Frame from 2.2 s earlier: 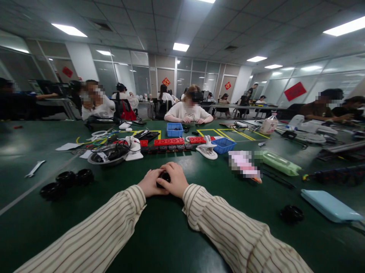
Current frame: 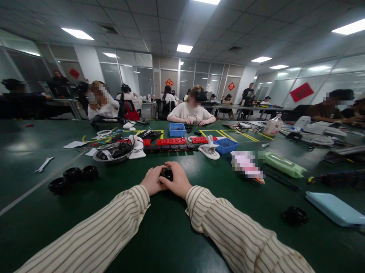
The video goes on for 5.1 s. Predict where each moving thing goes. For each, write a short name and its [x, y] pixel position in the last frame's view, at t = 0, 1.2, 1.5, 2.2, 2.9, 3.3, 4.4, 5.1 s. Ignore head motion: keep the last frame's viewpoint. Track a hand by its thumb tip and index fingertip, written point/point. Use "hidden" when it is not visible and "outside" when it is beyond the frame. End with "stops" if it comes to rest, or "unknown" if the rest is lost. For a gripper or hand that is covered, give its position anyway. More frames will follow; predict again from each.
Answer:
left hand: [169, 185]/[168, 169] [169, 184]/[168, 174] [168, 185]/[166, 172] [169, 185]/[167, 171] [168, 184]/[166, 172] [168, 182]/[166, 177] [167, 183]/[167, 169] [166, 183]/[167, 174]
right hand: [162, 179]/[164, 166] [168, 174]/[165, 163] [162, 177]/[166, 167] [162, 177]/[166, 163] [164, 178]/[164, 163] stops

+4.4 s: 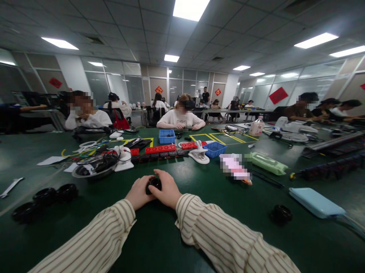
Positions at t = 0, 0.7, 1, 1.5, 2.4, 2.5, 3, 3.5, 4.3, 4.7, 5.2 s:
left hand: [156, 194]/[156, 179] [155, 195]/[156, 185] [156, 195]/[154, 182] [156, 193]/[155, 184] [157, 193]/[156, 186] [157, 194]/[157, 182] [155, 192]/[153, 187] [157, 194]/[156, 180] [156, 192]/[154, 183] stops

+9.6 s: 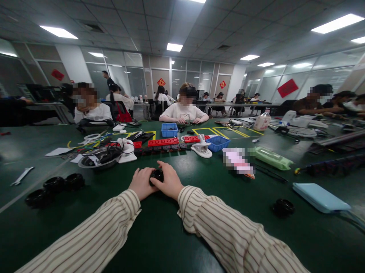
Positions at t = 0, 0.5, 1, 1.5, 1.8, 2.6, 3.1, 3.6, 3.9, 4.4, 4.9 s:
left hand: [159, 185]/[157, 172] [158, 184]/[159, 175] [157, 182]/[154, 175] [158, 185]/[156, 172] [158, 184]/[155, 178] [158, 184]/[156, 178] [160, 185]/[158, 175] [161, 189]/[160, 174] [160, 186]/[157, 180] [161, 188]/[160, 174] [159, 186]/[160, 180]
right hand: [153, 180]/[157, 162] [156, 180]/[155, 162] [154, 179]/[157, 164] [154, 182]/[156, 162] [155, 179]/[157, 164] [156, 178]/[157, 164] [153, 179]/[157, 172] [154, 179]/[156, 169] [154, 180]/[156, 173] [153, 179]/[157, 168] [158, 181]/[152, 177]

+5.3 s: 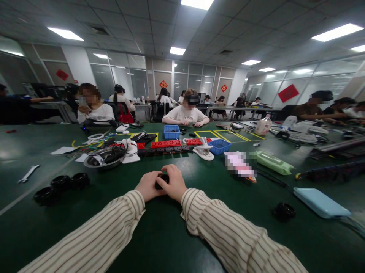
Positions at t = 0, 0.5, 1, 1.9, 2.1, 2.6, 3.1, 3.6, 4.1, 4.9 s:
left hand: [166, 191]/[164, 175] [165, 190]/[165, 183] [166, 189]/[162, 179] [165, 192]/[163, 182] [163, 194]/[165, 185] [168, 192]/[165, 180] [166, 194]/[169, 182] [167, 193]/[165, 185] [168, 194]/[167, 175] [166, 194]/[167, 177]
right hand: [159, 179]/[161, 172] [167, 180]/[156, 181] [159, 181]/[162, 177] [158, 182]/[161, 179] [162, 186]/[156, 184] [160, 185]/[164, 176] [163, 186]/[159, 179] [161, 184]/[161, 180] [161, 183]/[163, 171] [160, 186]/[162, 173]

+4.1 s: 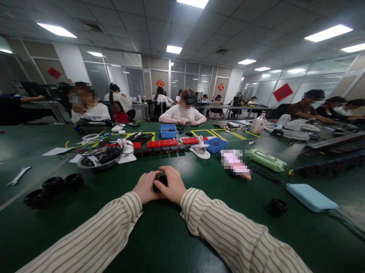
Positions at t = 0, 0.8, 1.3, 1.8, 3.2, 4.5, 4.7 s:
left hand: [164, 193]/[163, 175] [162, 193]/[163, 177] [160, 193]/[162, 183] [163, 193]/[162, 181] unknown
right hand: [156, 182]/[159, 170] [156, 185]/[157, 173] [158, 185]/[155, 182] [156, 183]/[159, 177] [157, 185]/[156, 173] [159, 185]/[156, 182] [157, 186]/[154, 178]

